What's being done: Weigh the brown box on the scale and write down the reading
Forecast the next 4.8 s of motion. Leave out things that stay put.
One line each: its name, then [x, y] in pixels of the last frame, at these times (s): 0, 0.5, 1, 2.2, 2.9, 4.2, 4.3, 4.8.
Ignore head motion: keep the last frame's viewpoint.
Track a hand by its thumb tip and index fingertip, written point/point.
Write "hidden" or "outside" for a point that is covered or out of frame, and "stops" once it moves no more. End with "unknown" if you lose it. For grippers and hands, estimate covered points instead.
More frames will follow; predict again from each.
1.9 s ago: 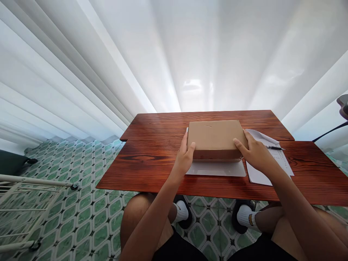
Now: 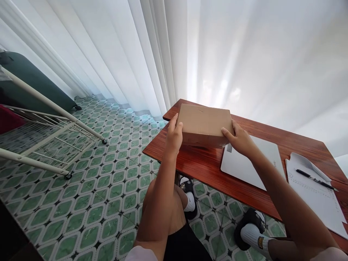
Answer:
brown cardboard box: [205, 125] [202, 130] [201, 132] [197, 131] stops
black pen: [315, 180] [315, 180] [315, 180] [315, 180] hidden [303, 174] [304, 173] outside
left hand: [181, 123]/[179, 113] [181, 124]/[178, 118] [179, 126]/[178, 121] [180, 124]/[178, 111] [251, 142]/[255, 141] [337, 236]/[342, 232] [335, 234]/[340, 231] [330, 231]/[331, 229]
right hand: [223, 128]/[227, 121] [218, 132]/[222, 126] [216, 133]/[221, 126] [246, 136]/[244, 131] [305, 163]/[294, 164] [322, 184]/[320, 180] [322, 184]/[321, 182] [337, 183]/[342, 184]

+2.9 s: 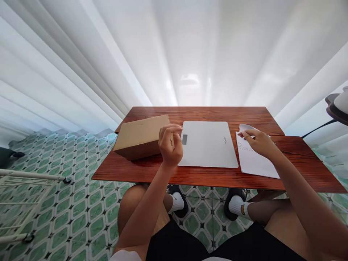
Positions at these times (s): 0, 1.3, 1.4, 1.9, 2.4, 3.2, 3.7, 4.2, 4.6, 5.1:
black pen: hidden [254, 140] [254, 139] [287, 135] [289, 146] [285, 148] stops
left hand: [176, 134]/[181, 132] [275, 182]/[279, 177] [274, 181]/[278, 177] [271, 180]/[274, 178] stops
right hand: [242, 133]/[238, 136] [266, 143]/[265, 141] [267, 143]/[266, 142] [272, 139]/[275, 139] [263, 144]/[272, 150] stops

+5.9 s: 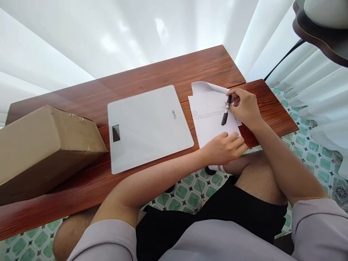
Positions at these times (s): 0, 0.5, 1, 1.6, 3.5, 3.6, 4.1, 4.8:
brown cardboard box: [43, 152] [43, 152] [43, 152] [43, 152] [80, 134] [80, 134] [78, 134] [67, 131]
black pen: [227, 109] [211, 100] stops
left hand: [237, 146]/[235, 148] [235, 146]/[235, 149] [239, 146]/[234, 151] [218, 151]/[214, 152] outside outside outside outside
right hand: [229, 104]/[226, 98] [222, 103]/[220, 99] [217, 87]/[218, 98] [213, 89]/[215, 101] [51, 137]/[60, 127] [57, 137]/[62, 130] [53, 139]/[61, 133] [39, 143]/[47, 131]

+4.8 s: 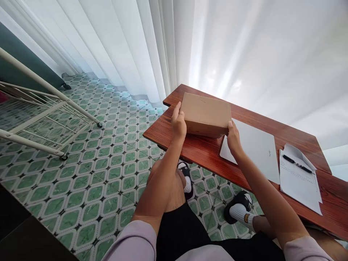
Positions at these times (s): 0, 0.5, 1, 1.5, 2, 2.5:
brown cardboard box: [206, 115] [225, 114] [259, 121] [280, 133] [277, 139] [274, 140]
left hand: [181, 112]/[180, 102] [199, 112]/[199, 100] [230, 124]/[230, 107] [250, 136]/[251, 119] [252, 140]/[251, 126] [248, 138]/[249, 126]
right hand: [230, 121]/[224, 115] [250, 127]/[246, 117] [282, 140]/[279, 127] [300, 159]/[302, 143] [301, 159]/[297, 146] [296, 157]/[294, 147]

